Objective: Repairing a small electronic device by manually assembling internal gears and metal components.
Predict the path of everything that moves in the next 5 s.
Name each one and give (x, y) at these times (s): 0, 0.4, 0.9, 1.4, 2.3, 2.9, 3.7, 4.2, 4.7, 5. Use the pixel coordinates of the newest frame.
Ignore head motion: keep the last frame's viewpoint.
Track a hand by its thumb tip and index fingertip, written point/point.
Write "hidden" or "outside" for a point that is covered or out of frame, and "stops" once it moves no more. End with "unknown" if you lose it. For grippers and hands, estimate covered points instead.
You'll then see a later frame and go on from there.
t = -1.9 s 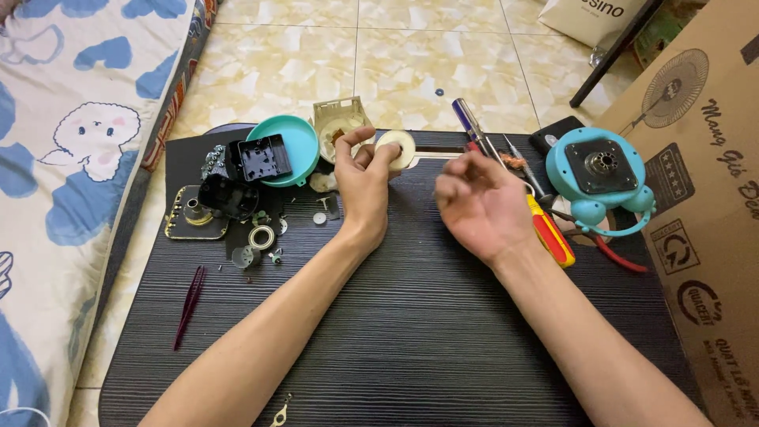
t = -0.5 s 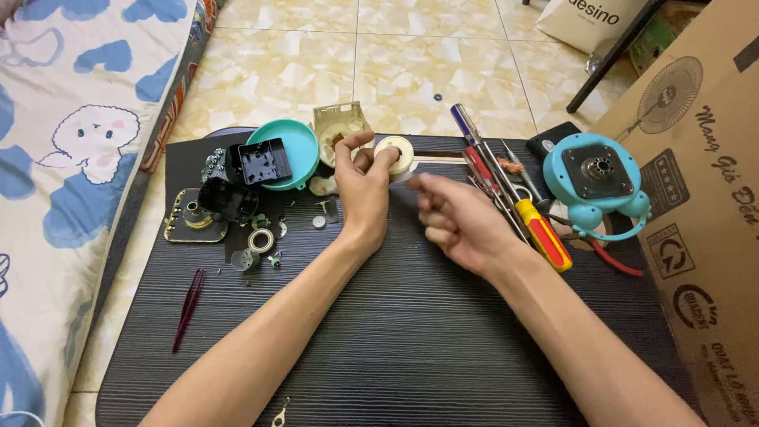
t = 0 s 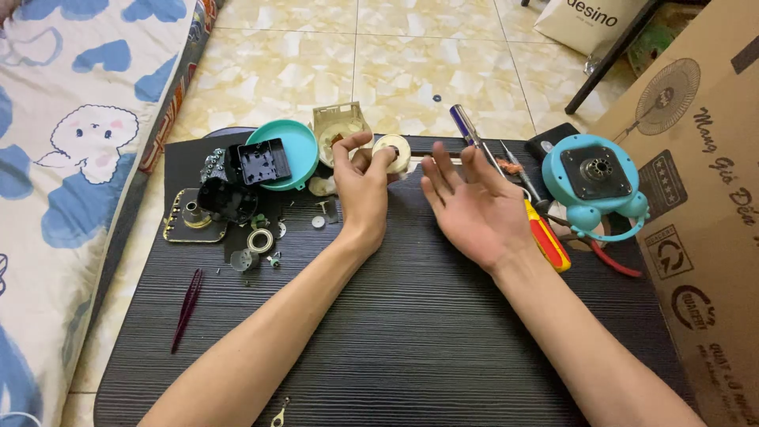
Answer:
right hand: (479, 151)/(470, 148) (437, 164)/(427, 165) (429, 172)/(419, 180) (475, 150)/(471, 154) (480, 153)/(470, 149) (416, 172)/(409, 182) (474, 152)/(462, 154) (402, 192)/(403, 201) (472, 154)/(464, 149) (433, 169)/(419, 175)

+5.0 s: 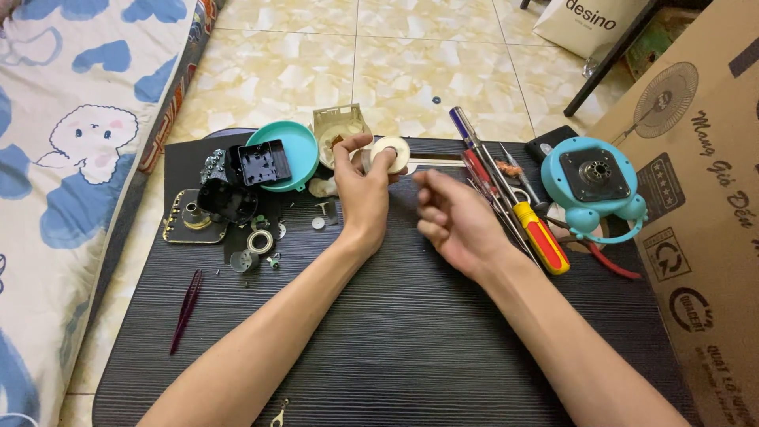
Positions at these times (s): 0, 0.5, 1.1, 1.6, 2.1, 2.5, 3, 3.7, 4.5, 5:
right hand: (433, 169)/(418, 175) (478, 145)/(465, 143) (406, 179)/(403, 176) (435, 166)/(421, 174) (421, 181)/(414, 185) (417, 184)/(410, 184) (391, 186)/(386, 197) (476, 150)/(470, 149) (442, 164)/(429, 165) (454, 161)/(445, 162)

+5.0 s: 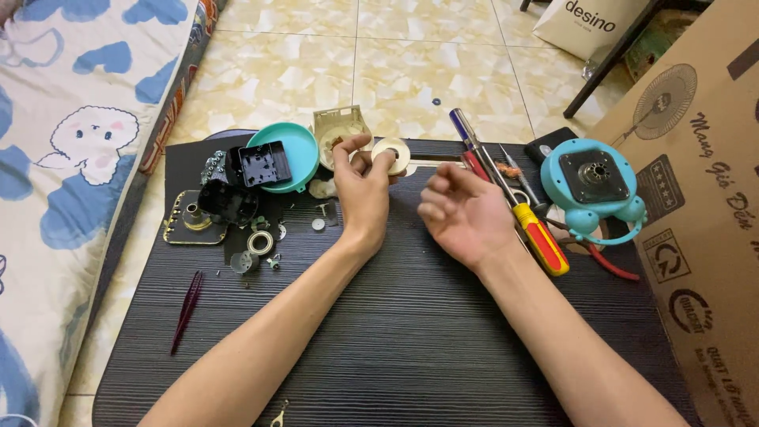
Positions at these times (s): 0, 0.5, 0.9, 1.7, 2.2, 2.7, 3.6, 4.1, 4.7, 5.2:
right hand: (454, 162)/(445, 163) (454, 169)/(443, 172) (471, 148)/(459, 151) (474, 149)/(460, 142) (419, 172)/(409, 170) (469, 149)/(458, 142) (466, 155)/(452, 151) (434, 168)/(419, 170) (486, 146)/(477, 139) (412, 170)/(408, 178)

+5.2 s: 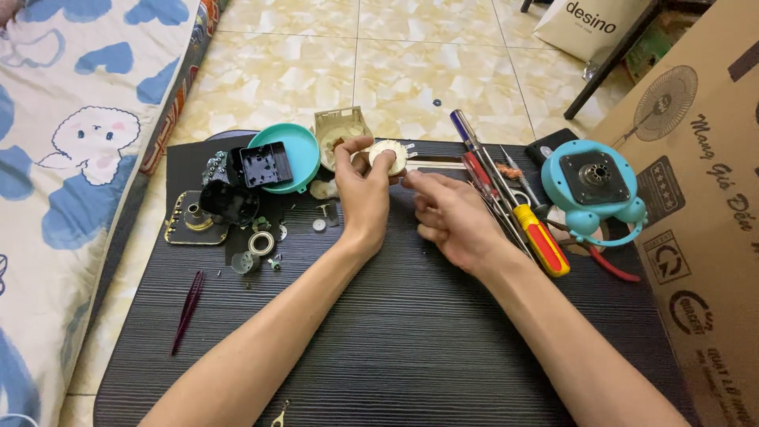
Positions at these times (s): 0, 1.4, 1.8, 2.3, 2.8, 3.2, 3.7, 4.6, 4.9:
cream plastic coil spool with two metal tabs: (388, 158) (392, 161) (392, 161) (392, 158) (395, 154) (402, 156) (404, 158) stops
left hand: (387, 154)/(368, 139) (394, 156)/(394, 137) (392, 156)/(390, 135) (394, 154)/(387, 134) (396, 148)/(384, 134) (405, 147)/(392, 134) (407, 152)/(388, 133) (415, 157)/(406, 135) (413, 157)/(405, 135)
right hand: (412, 170)/(407, 178) (417, 167)/(410, 173) (425, 184)/(418, 192) (429, 179)/(424, 175) (424, 188)/(420, 176) (422, 168)/(414, 174) (439, 168)/(435, 169) (443, 172)/(440, 176) (441, 174)/(438, 179)

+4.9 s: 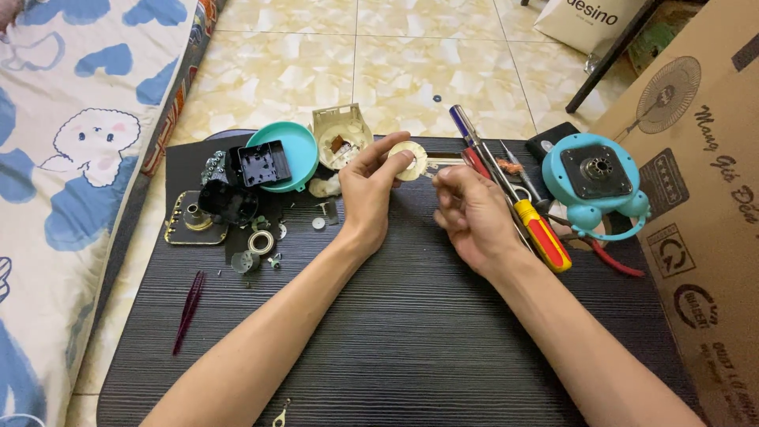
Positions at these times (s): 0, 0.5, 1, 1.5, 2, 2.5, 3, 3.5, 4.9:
cream plastic coil spool with two metal tabs: (408, 160) (403, 156) (400, 154) (403, 153) (409, 152) (410, 153) (417, 164) (426, 158) (388, 306)
left hand: (413, 154)/(405, 132) (408, 150)/(399, 134) (399, 150)/(385, 134) (401, 147)/(399, 132) (401, 146)/(404, 138) (408, 149)/(415, 140) (416, 164)/(423, 160) (411, 149)/(411, 150) (438, 180)/(440, 173)
right hand: (441, 172)/(438, 177) (435, 176)/(431, 183) (441, 171)/(443, 176) (449, 163)/(442, 168) (443, 165)/(425, 162) (489, 145)/(441, 130) (493, 139)/(436, 128) (444, 165)/(443, 153) (445, 215)/(439, 156)

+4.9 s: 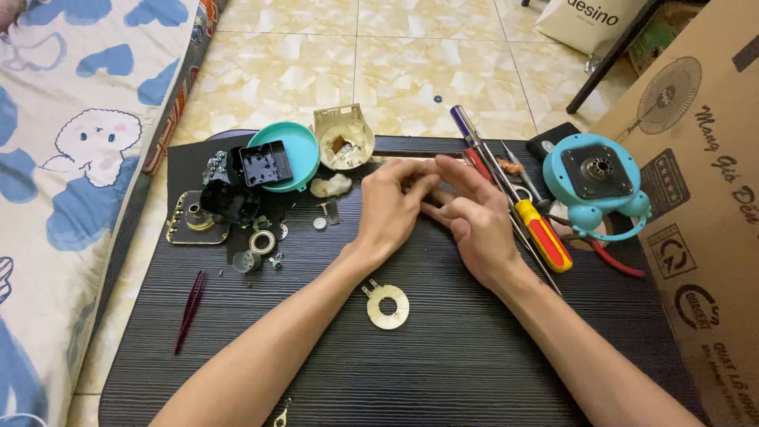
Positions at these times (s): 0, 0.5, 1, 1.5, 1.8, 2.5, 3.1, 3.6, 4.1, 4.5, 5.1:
left hand: (437, 180)/(439, 173) (410, 164)/(411, 155) (421, 176)/(421, 152) (431, 164)/(424, 159) (428, 176)/(432, 167) (428, 176)/(432, 168) (403, 177)/(406, 159) (421, 193)/(439, 169) (423, 201)/(434, 174) (415, 198)/(424, 167) (416, 203)/(425, 139)
right hand: (444, 215)/(438, 156) (452, 199)/(451, 180) (432, 177)/(424, 165) (443, 170)/(434, 164) (441, 177)/(430, 168) (434, 179)/(428, 164) (439, 165)/(424, 164) (447, 182)/(435, 142) (465, 202)/(442, 176) (430, 198)/(422, 175) (436, 194)/(434, 171)

